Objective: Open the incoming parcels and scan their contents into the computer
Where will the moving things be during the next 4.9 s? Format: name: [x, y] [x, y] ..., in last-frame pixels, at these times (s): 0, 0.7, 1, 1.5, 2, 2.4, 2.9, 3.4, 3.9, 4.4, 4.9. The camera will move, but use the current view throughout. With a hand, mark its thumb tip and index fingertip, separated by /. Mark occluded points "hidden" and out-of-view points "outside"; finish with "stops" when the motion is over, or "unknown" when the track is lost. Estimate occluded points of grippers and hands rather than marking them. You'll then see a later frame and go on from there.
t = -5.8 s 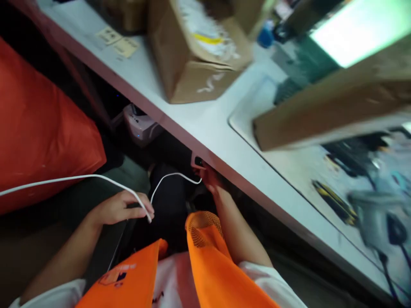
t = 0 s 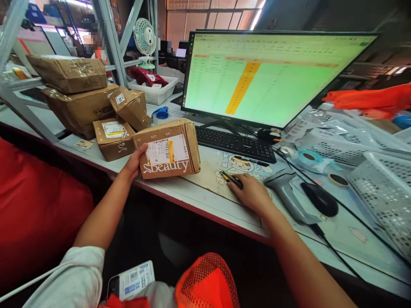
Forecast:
brown 'beauty' cardboard parcel: [167, 150] [173, 156] [173, 156] [166, 163] [172, 168] [174, 168] [180, 168] [179, 169] [181, 169] [172, 156] [170, 159]
black and yellow utility knife: [232, 180] [242, 190] [242, 190] [242, 190] [242, 190] [242, 190] [239, 175] [240, 173] [248, 190] [213, 170] [197, 181]
left hand: [148, 144]/[154, 143] [157, 150]/[155, 140] [156, 151]/[155, 140] [149, 162]/[151, 153] [152, 166]/[155, 157] [154, 168]/[156, 153] [165, 180]/[164, 158] [165, 188]/[164, 162] [166, 183]/[158, 150] [172, 168]/[176, 139] [170, 168]/[175, 143]
right hand: [229, 182]/[232, 176] [237, 164]/[239, 163] [236, 164]/[238, 163] [252, 163]/[247, 163] [246, 154]/[249, 155] [245, 151]/[243, 151] [236, 180]/[232, 168] [235, 180]/[230, 165] [247, 198]/[237, 180] [208, 176]/[205, 152] [201, 192]/[195, 168]

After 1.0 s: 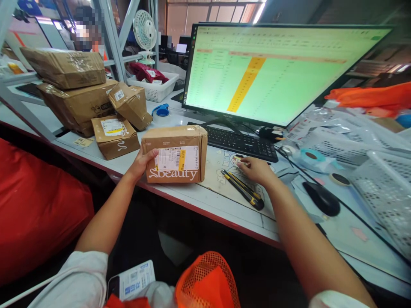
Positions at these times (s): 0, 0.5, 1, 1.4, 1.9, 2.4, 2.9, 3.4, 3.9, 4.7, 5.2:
brown 'beauty' cardboard parcel: [174, 155] [166, 162] [173, 167] [175, 167] [182, 167] [180, 168] [182, 168] [173, 156] [171, 158] [170, 162] [180, 166]
black and yellow utility knife: [243, 189] [243, 189] [243, 189] [243, 189] [241, 175] [244, 173] [252, 191] [216, 170] [199, 181] [205, 159] [226, 174]
left hand: [157, 150]/[155, 139] [149, 161]/[151, 152] [152, 165]/[155, 156] [154, 167]/[156, 152] [165, 180]/[165, 157] [166, 188]/[165, 161] [167, 183]/[158, 149] [173, 167]/[178, 138] [171, 168]/[177, 142] [157, 189]/[143, 138] [156, 189]/[158, 138]
right hand: [237, 163]/[239, 162] [253, 162]/[248, 161] [247, 153]/[250, 154] [247, 150]/[245, 150] [238, 180]/[234, 168] [238, 180]/[233, 165] [251, 199]/[241, 180] [211, 176]/[207, 151] [203, 192]/[196, 167] [220, 166]/[187, 151] [227, 176]/[201, 161]

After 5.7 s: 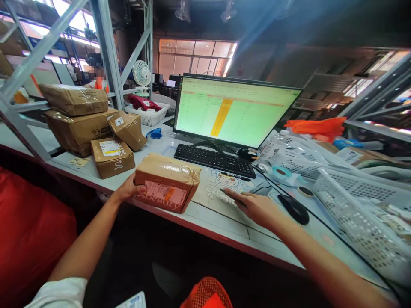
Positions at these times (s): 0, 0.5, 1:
brown 'beauty' cardboard parcel: [167, 183] [179, 183] [177, 182]
black and yellow utility knife: [219, 195] [227, 203] [227, 203]
left hand: [148, 187]/[152, 170] [180, 186]/[175, 164] [181, 184]/[174, 174]

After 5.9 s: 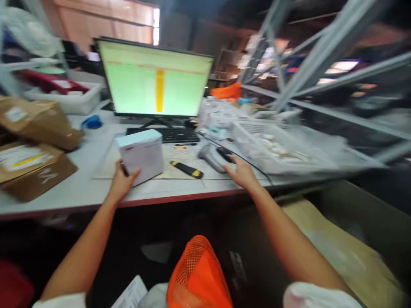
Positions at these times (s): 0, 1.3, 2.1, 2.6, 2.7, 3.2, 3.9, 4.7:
grey barcode scanner: [211, 158] [190, 156] [208, 156] stops
light blue product box: [141, 156] [133, 163] [129, 169] stops
black computer mouse: [225, 154] [225, 154] [220, 149] [223, 150] [223, 150] [219, 150] stops
left hand: [147, 170]/[141, 161] [128, 179]/[115, 166] [124, 178]/[112, 176] [124, 178]/[112, 180] stops
right hand: [221, 165]/[225, 156] [193, 163]/[191, 156] [217, 149]/[219, 144] [222, 153]/[221, 146] [223, 152]/[221, 146] [217, 153]/[216, 147] stops

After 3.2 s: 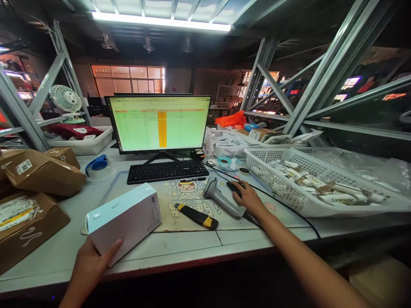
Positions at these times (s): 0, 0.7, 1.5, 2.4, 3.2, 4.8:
right hand: [233, 191]/[230, 182] [232, 191]/[230, 182] [233, 191]/[229, 182] [233, 191]/[229, 182] [233, 191]/[230, 182] [206, 302]/[187, 219]

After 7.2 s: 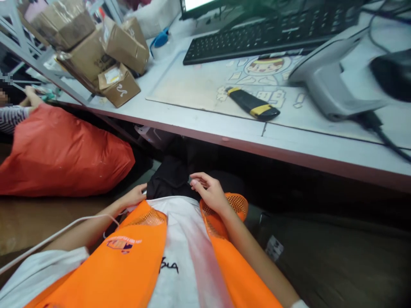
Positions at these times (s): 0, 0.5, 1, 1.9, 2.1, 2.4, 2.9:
left hand: [152, 195]/[156, 189] [147, 192]/[151, 188] [144, 198]/[148, 190] [141, 190]/[137, 200] [147, 186]/[145, 191] [146, 189]/[147, 187] [142, 191]/[144, 192]

